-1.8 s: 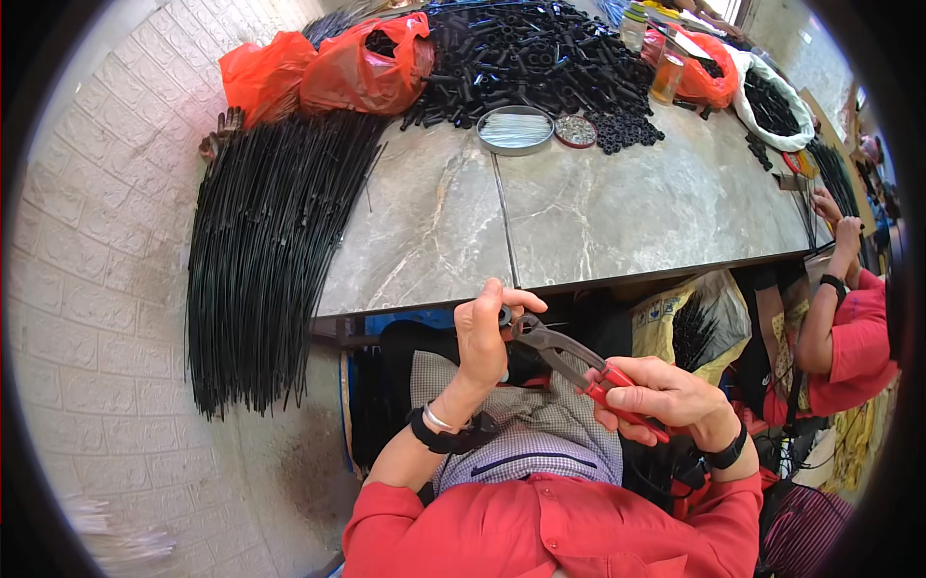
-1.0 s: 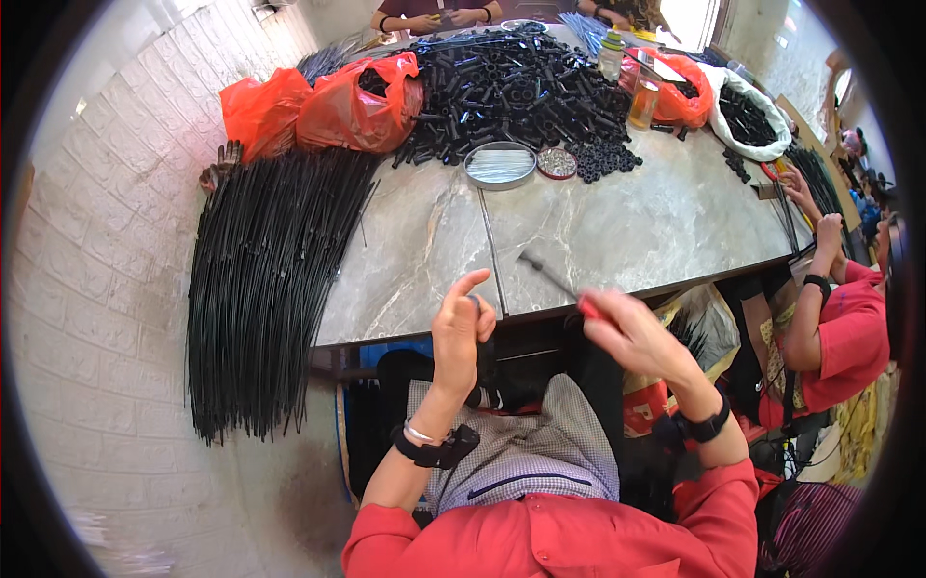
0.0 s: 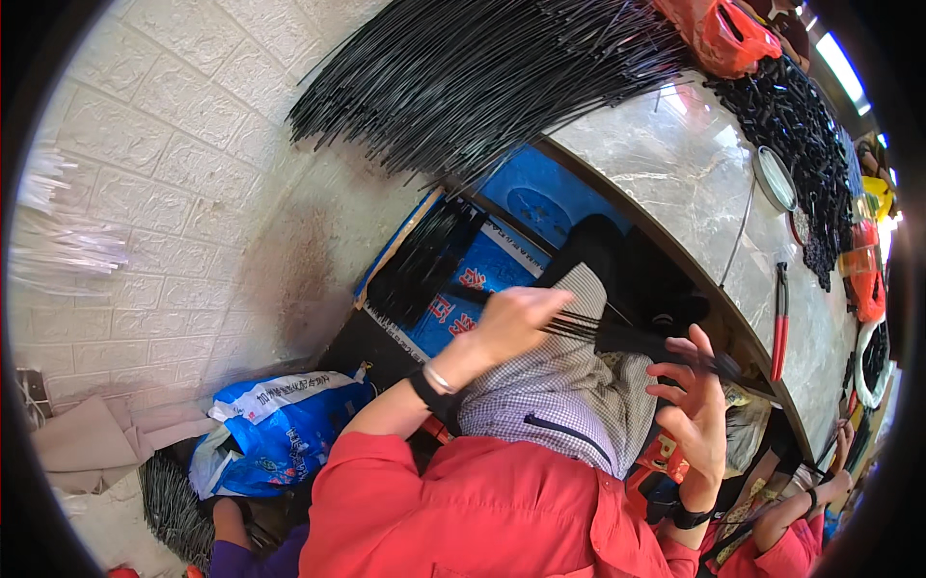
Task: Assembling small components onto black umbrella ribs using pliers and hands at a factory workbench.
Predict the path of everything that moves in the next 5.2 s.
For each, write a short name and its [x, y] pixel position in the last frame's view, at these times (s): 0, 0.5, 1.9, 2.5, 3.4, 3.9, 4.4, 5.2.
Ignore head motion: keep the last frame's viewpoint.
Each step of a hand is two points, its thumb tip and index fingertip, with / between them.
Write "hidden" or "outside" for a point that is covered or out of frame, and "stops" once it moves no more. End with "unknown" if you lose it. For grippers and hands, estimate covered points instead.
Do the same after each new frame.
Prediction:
black umbrella rib bundle with hub: [586, 328] [435, 246] hidden hidden hidden hidden hidden hidden
bunch of loose black umbrella ribs: hidden hidden hidden hidden [610, 140] [618, 157] [626, 168] [621, 167]
left hand: [559, 319]/[571, 296] [437, 282]/[413, 249] [524, 148]/[541, 91] [553, 164]/[556, 131] [540, 184]/[537, 161] [552, 195]/[537, 162] [548, 199]/[535, 178] [543, 195]/[537, 187]
right hand: [662, 407]/[692, 330] [666, 391]/[665, 376] [667, 388]/[670, 370] [651, 339]/[646, 322] [575, 183]/[557, 187] [594, 204]/[582, 209] [603, 204]/[591, 209] [579, 199]/[573, 198]

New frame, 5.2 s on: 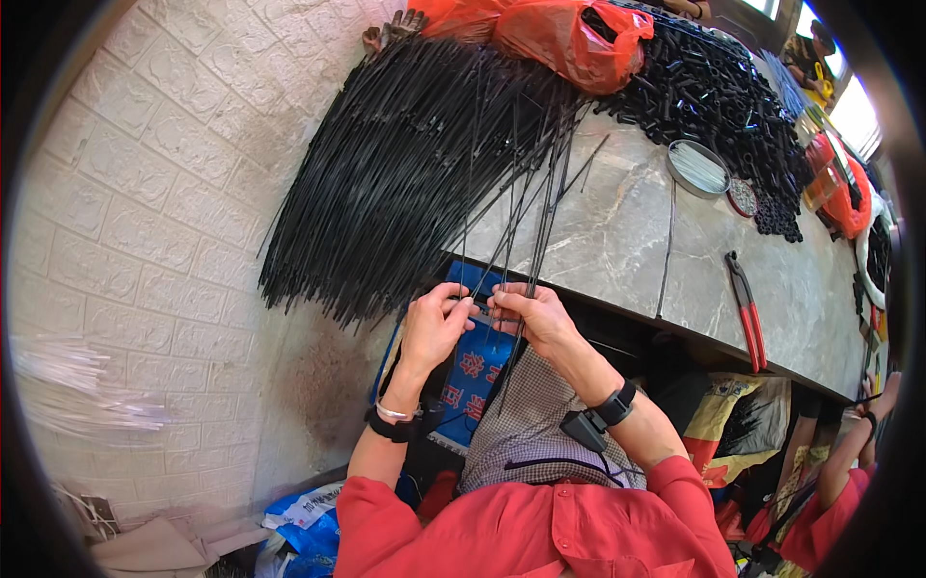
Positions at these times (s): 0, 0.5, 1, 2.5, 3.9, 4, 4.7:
bunch of loose black umbrella ribs: [530, 246] [538, 242] [535, 241] [529, 226] [751, 222] [759, 228] [731, 221]
left hand: [468, 300]/[464, 293] [473, 298]/[471, 294] [479, 301]/[476, 294] [484, 236]/[476, 226] [516, 148]/[504, 114] [519, 145]/[508, 110] [726, 242]/[729, 255]
right hand: [499, 292]/[495, 292] [513, 289]/[504, 293] [513, 287]/[498, 284] [494, 281]/[489, 290] [737, 265]/[719, 273] [750, 268]/[731, 275] [713, 330]/[680, 333]

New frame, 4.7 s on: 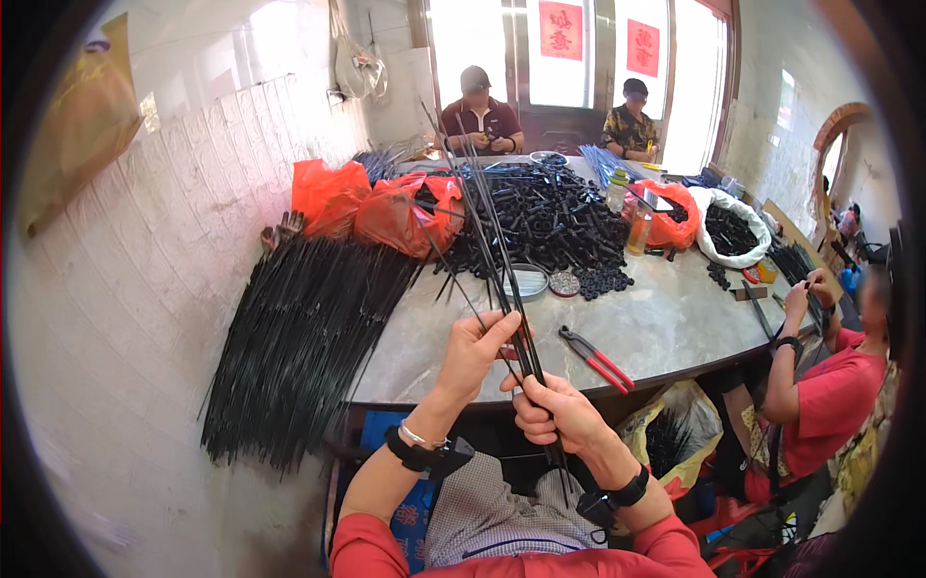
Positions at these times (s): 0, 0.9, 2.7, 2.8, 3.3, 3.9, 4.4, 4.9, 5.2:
bunch of loose black umbrella ribs: [509, 303] [503, 334] [546, 394] [549, 395] [573, 414] [564, 396] [583, 366] [566, 334] [525, 384]
left hand: [512, 318]/[525, 325] [524, 350]/[527, 357] [566, 428]/[579, 442] [567, 434]/[578, 448] [529, 445]/[522, 374] [590, 402]/[595, 389] [573, 408]/[579, 404] [525, 318]/[543, 306] [520, 373]/[551, 345]
right hand: [528, 375]/[506, 388] [621, 373]/[601, 374] [538, 520]/[526, 518] [539, 521]/[527, 519] [591, 481]/[576, 488] [598, 482]/[578, 480] [616, 450]/[601, 455] [591, 425]/[580, 428] [552, 447]/[547, 454]

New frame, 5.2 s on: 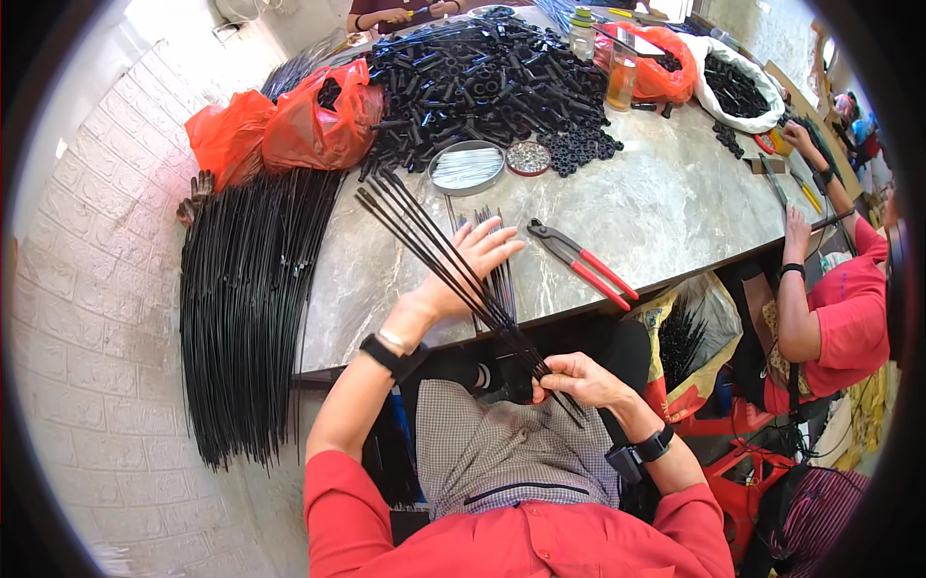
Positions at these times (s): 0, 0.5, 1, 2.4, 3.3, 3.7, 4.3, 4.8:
red-handled pliers: [583, 263] [583, 263] [583, 263] [583, 263] [583, 263] [583, 263] [586, 258] [593, 242]
bunch of loose black umbrella ribs: [495, 303] [490, 304] [493, 307] [497, 290] [497, 281] [501, 289] stops
left hand: [487, 287]/[520, 247] [522, 343]/[525, 323] [523, 351]/[536, 339] [523, 341]/[550, 318] [527, 348]/[541, 335] [521, 351]/[544, 337] stops
right hand: [540, 380]/[536, 389] [514, 366]/[502, 366] [511, 351]/[502, 349] [540, 334]/[537, 325] [503, 247]/[506, 237] [487, 258]/[506, 235] [595, 280]/[594, 249] [533, 190]/[526, 176]

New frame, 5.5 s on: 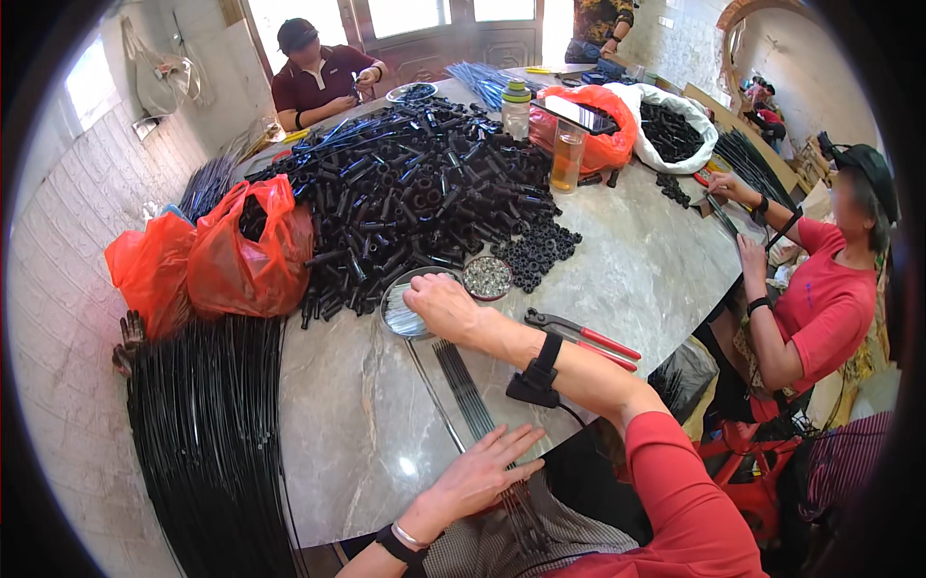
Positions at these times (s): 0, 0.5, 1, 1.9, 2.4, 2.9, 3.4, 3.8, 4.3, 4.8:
thin silver wire: hidden [400, 301] [453, 332] [464, 330] [464, 335] [458, 339] [452, 340] [448, 342] [443, 343] [438, 350]
right hand: [421, 309]/[417, 305] [411, 299]/[410, 299] [475, 334]/[469, 334] [485, 320]/[475, 322] [489, 326]/[481, 329] [482, 331]/[475, 328] [478, 333]/[471, 332] [471, 337]/[465, 336] [465, 340]/[457, 334] [464, 345]/[450, 343]

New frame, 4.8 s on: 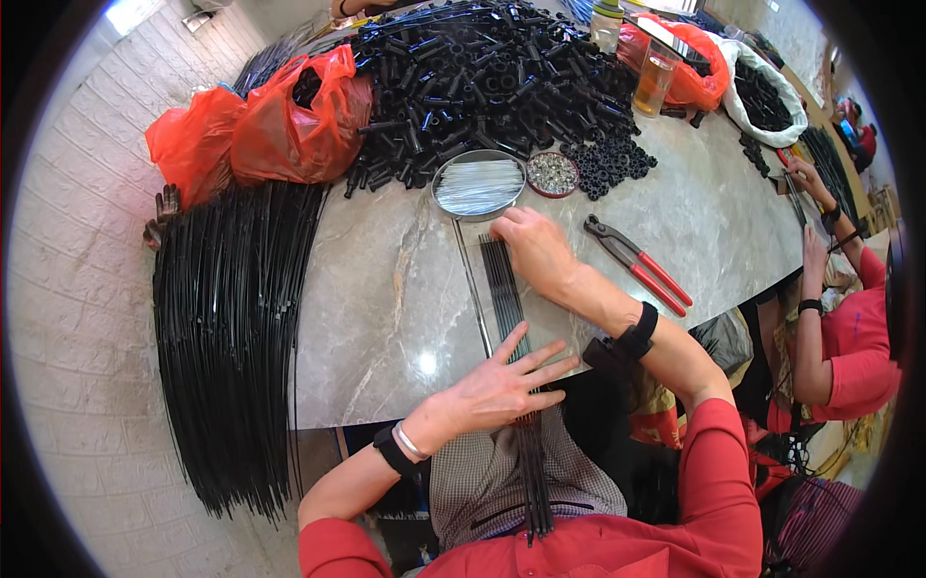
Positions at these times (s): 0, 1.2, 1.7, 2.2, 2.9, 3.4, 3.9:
thin silver wire: hidden hidden [471, 191] [505, 211] [510, 226] [507, 231] [505, 236]
right hand: [515, 240]/[500, 235] [488, 193]/[488, 194] [487, 191]/[490, 190] [527, 209]/[524, 207] [540, 219]/[531, 217] [537, 221]/[530, 220] [535, 226]/[529, 224]

